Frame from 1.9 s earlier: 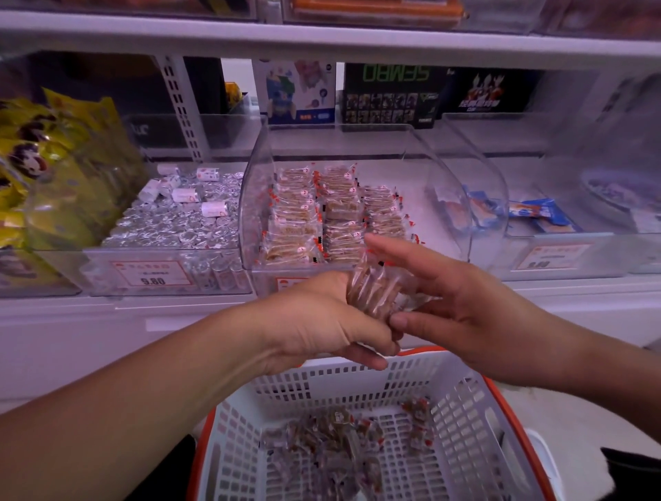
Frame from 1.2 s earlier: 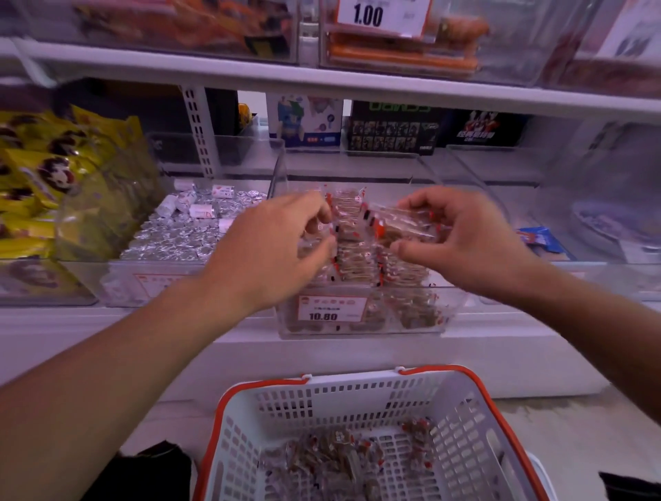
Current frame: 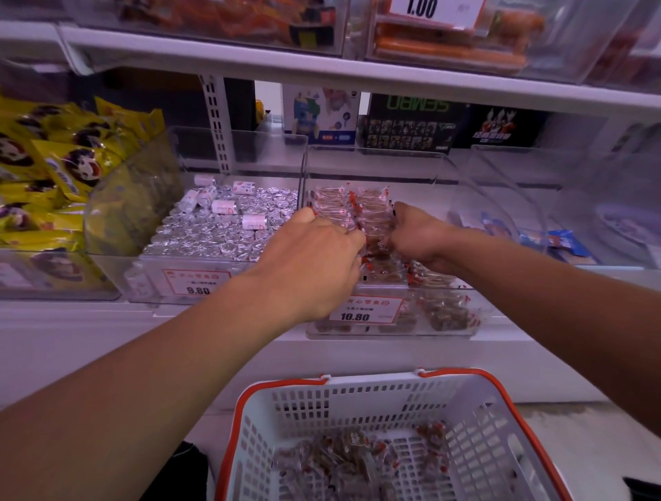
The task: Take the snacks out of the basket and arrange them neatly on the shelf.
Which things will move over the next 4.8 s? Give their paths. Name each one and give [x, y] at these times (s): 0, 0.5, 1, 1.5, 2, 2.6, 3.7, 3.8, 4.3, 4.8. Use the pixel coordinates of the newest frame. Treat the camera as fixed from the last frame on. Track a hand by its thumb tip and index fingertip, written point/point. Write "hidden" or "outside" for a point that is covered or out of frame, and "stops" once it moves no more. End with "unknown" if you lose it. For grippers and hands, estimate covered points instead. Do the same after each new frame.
bunch of clear-wrapped brown snacks: hidden hidden hidden hidden hidden [396, 469] outside [416, 493] [509, 376] [465, 298]
left hand: [367, 247]/[356, 249] [368, 245]/[357, 247] [396, 268]/[378, 277] outside/[303, 453] [316, 438]/[292, 445] [326, 461]/[333, 467] [312, 472]/[311, 492] [333, 473]/[328, 487] [428, 352]/[426, 343] [454, 285]/[491, 310]
right hand: [391, 241]/[383, 227] [360, 231]/[358, 199] [439, 188]/[426, 183] outside/[440, 463] [410, 437]/[433, 423] [388, 493]/[393, 464] outside [411, 500]/[412, 488] [533, 399]/[496, 377] [493, 299]/[465, 256]

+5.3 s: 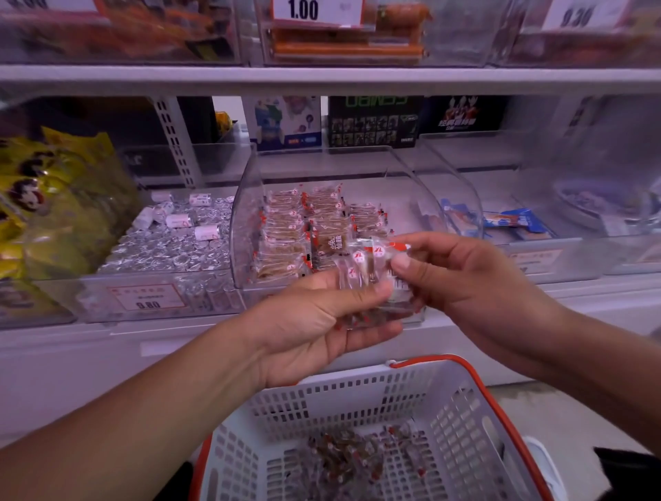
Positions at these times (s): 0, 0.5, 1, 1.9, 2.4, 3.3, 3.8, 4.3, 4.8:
bunch of clear-wrapped brown snacks: [374, 279] [371, 303] [344, 273] [336, 238] [330, 248] hidden hidden hidden hidden
bunch of clear-wrapped brown snacks: hidden hidden hidden hidden hidden hidden hidden [366, 450] [388, 474]
left hand: [393, 292]/[410, 274] [391, 358]/[396, 292] [349, 325]/[345, 247] [326, 256]/[323, 238] [322, 250]/[313, 244] [300, 500]/[281, 477] [307, 464]/[261, 468] [336, 483]/[308, 452] [333, 488]/[321, 480]
right hand: [396, 268]/[381, 249] [373, 335]/[352, 253] [354, 305]/[323, 247] [345, 257]/[346, 238] [336, 264]/[355, 256] outside/[435, 458] [368, 462]/[395, 423] [352, 456]/[369, 448] [386, 472]/[392, 467]

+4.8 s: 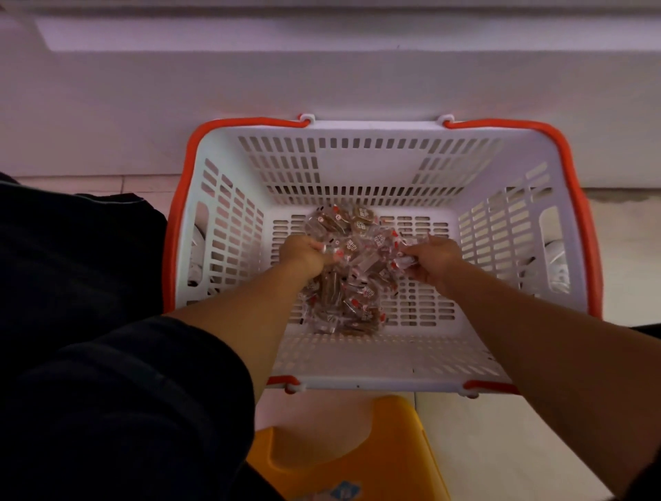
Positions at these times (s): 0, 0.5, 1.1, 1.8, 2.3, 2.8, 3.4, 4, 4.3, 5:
bunch of clear-wrapped brown snacks: [401, 255] [405, 257] [404, 243] hidden hidden hidden hidden outside outside outside
left hand: [339, 259]/[328, 252] [335, 282]/[326, 275] [329, 250]/[330, 244] unknown
right hand: [399, 253]/[406, 250] [397, 259]/[403, 256] [419, 258]/[401, 232] unknown

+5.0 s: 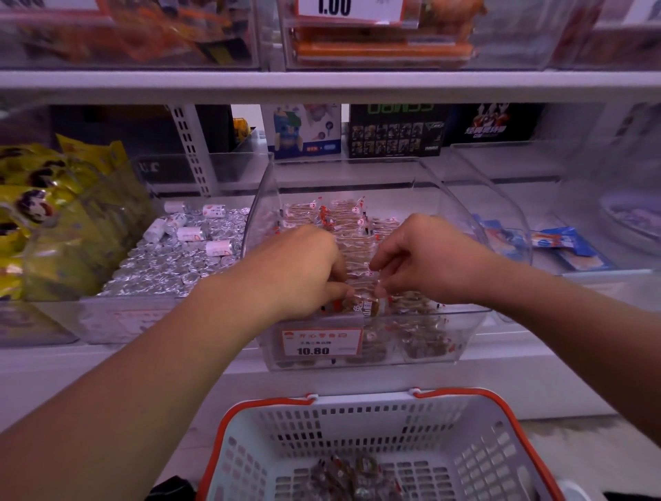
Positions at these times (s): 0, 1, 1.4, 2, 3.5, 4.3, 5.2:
bunch of clear-wrapped brown snacks: hidden hidden hidden outside [404, 263] [384, 238] [383, 248]
left hand: [357, 288]/[346, 286] outside outside outside [374, 257]/[376, 243] [370, 195]/[371, 214] [363, 217]/[370, 235]
right hand: [376, 296]/[370, 271] outside outside outside [448, 287]/[439, 259] [390, 259]/[376, 220] [390, 258]/[373, 220]

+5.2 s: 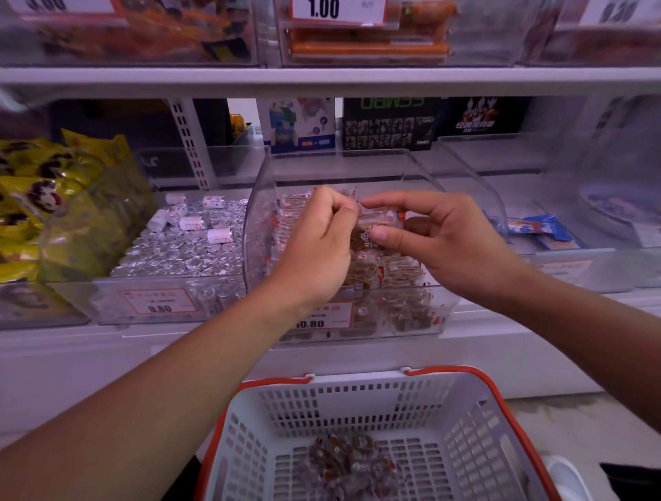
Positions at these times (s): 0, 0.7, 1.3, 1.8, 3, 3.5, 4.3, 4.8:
bunch of clear-wrapped brown snacks: [372, 229] [369, 226] [378, 268] [375, 281] [348, 283] [347, 275] stops
left hand: [353, 200]/[359, 215] [364, 199]/[369, 209] [342, 270]/[351, 254] [341, 283]/[338, 267] [345, 294]/[341, 277] [362, 282]/[346, 234] [366, 338]/[343, 360] outside/[299, 479]
right hand: [376, 233]/[361, 201] [366, 246]/[361, 190] [381, 276]/[369, 258] [376, 287]/[360, 268] [352, 288]/[355, 270] [349, 203]/[328, 244] [351, 400]/[370, 401] outside/[385, 472]

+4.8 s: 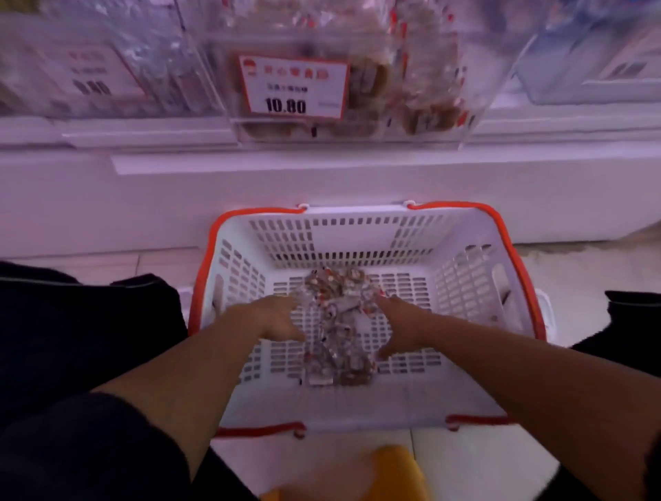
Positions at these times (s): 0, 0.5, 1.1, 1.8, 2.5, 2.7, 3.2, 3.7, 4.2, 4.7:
bunch of clear-wrapped brown snacks: hidden hidden [350, 317] [347, 298] [406, 94] [453, 54] outside outside outside outside
left hand: [307, 336]/[295, 299] [333, 350]/[318, 346] [324, 341]/[319, 342] [350, 286]/[358, 299] [443, 170]/[432, 157] [463, 133]/[443, 115] outside outside outside [359, 96]/[325, 92]
right hand: [375, 358]/[375, 296] [336, 360]/[332, 313] [349, 317]/[358, 324] [366, 307]/[354, 293] [421, 126]/outside [446, 115]/[426, 13] outside outside outside [469, 76]/[468, 91]

